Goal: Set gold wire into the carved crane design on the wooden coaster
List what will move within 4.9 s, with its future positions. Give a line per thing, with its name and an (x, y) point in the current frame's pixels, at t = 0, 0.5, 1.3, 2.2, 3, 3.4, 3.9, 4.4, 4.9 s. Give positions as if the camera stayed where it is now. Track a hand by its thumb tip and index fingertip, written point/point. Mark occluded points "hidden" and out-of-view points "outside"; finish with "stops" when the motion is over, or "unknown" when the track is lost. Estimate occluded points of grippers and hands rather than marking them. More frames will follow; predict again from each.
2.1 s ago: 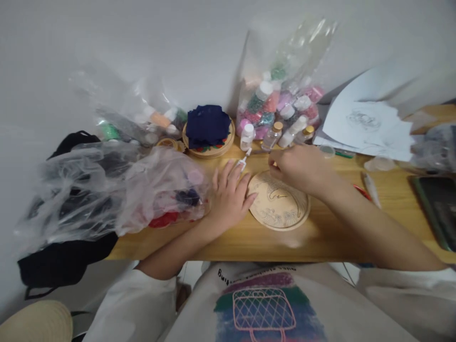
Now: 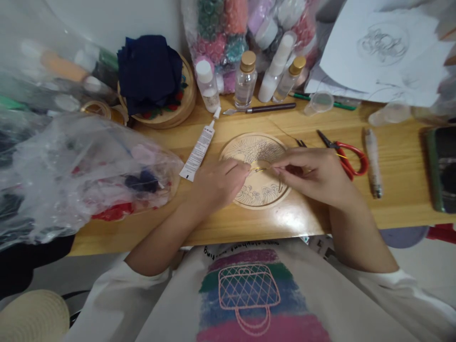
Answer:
thin gold wire: (264, 168) (268, 180) (263, 176) (279, 173) (270, 171) (267, 174) (271, 168) (266, 167) (265, 167)
left hand: (245, 174)/(247, 171) (248, 172)/(256, 174) (264, 191)/(263, 194) (259, 190)/(259, 188) (253, 179)/(254, 181) (254, 180)/(259, 180) (251, 175)/(251, 177) stops
right hand: (274, 171)/(272, 174) (276, 187)/(271, 191) (270, 181)/(262, 179) (290, 173)/(279, 174) (282, 178)/(275, 178) (278, 182)/(272, 179) (278, 171)/(278, 174) (272, 169)/(271, 171) (271, 169)/(270, 173)

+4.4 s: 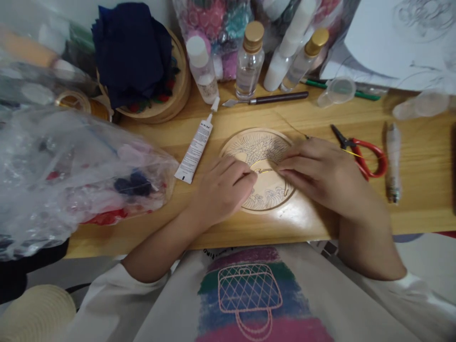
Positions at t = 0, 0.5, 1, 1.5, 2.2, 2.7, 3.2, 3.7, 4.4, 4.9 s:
thin gold wire: (271, 169) (270, 169) (268, 169) (268, 170) (268, 170) (267, 170) (266, 170) (270, 168) (280, 167) (317, 168)
left hand: (253, 178)/(252, 181) (254, 178)/(253, 181) (256, 178)/(253, 178) (256, 177)/(253, 179) (256, 177)/(253, 179) (256, 177)/(254, 180) (256, 178)/(254, 181) (257, 177)/(254, 178) (253, 179)/(259, 173) (264, 176)/(272, 167)
right hand: (278, 172)/(276, 173) (277, 172)/(275, 175) (277, 173)/(275, 175) (276, 173)/(276, 174) (273, 173)/(275, 173) (273, 172)/(274, 172) (273, 172)/(273, 173) (278, 171)/(279, 172) (289, 166)/(286, 167) (386, 148)/(398, 151)

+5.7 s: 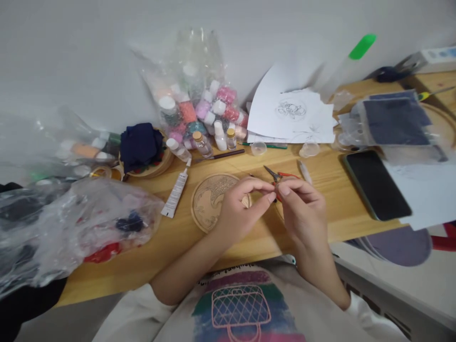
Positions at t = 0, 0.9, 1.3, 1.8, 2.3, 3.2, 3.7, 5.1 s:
thin gold wire: (276, 191) (273, 207) (284, 203) (281, 210) (210, 186) (93, 105) (100, 132) hidden
black tweezers: (256, 190) (256, 190) (270, 195) (260, 208) (169, 205) (59, 148) (57, 163) hidden
left hand: (274, 194)/(276, 192) (249, 203)/(252, 206) (265, 176)/(256, 181) (264, 200)/(260, 211) (181, 199)/(186, 197) (81, 140)/(115, 143) (73, 152)/(119, 159) unknown
right hand: (280, 187)/(281, 187) (283, 189)/(286, 194) (293, 189)/(295, 196) (290, 195)/(291, 199) (208, 181)/(210, 184) unknown

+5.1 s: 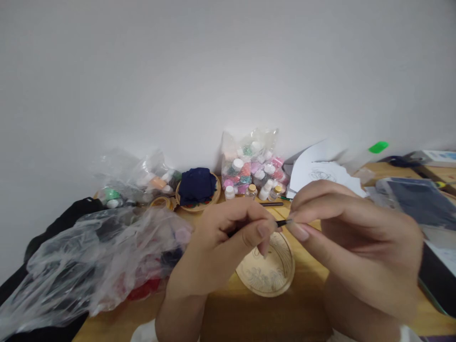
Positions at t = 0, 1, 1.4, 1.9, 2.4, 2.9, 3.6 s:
thin gold wire: (289, 220) (295, 226) (297, 226) (294, 225) (306, 232) (316, 240) hidden
black tweezers: (260, 226) (277, 231) (279, 229) (273, 228) (297, 246) (309, 253) (263, 219)
left hand: (276, 220)/(268, 246) (285, 224)/(281, 244) (282, 222)/(279, 243) (283, 222)/(281, 239) (295, 240)/(295, 265) (305, 248)/(312, 262) (284, 217)/(282, 226)
right hand: (286, 225)/(291, 226) (300, 235)/(302, 235) (292, 227)/(300, 229) (291, 223)/(296, 225) (310, 250)/(309, 245) (317, 254)/(326, 250) unknown

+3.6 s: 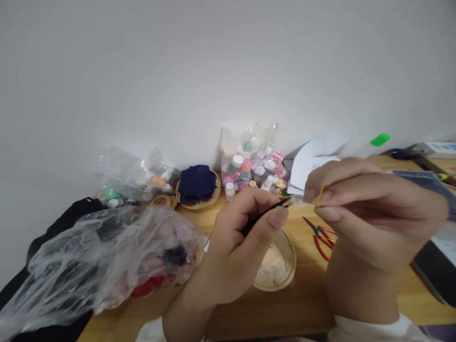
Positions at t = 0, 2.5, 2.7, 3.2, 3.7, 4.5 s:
black tweezers: (265, 214) (264, 213) (269, 219) (278, 240) (296, 229) (325, 210)
left hand: (287, 211)/(284, 220) (271, 210)/(275, 216) (269, 214)/(277, 220) (270, 223)/(282, 229) (268, 198)/(260, 212) (280, 208)/(268, 220)

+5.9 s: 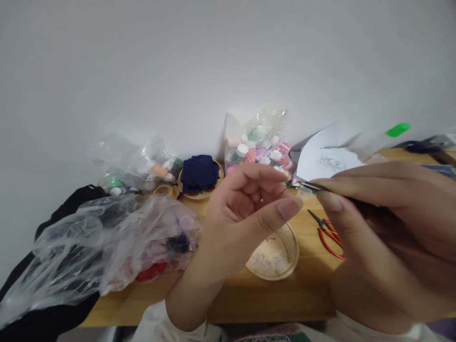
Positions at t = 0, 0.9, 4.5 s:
black tweezers: hidden (338, 191) (336, 203)
left hand: (308, 199)/(283, 182) (285, 187)/(290, 188) (297, 206)/(315, 198)

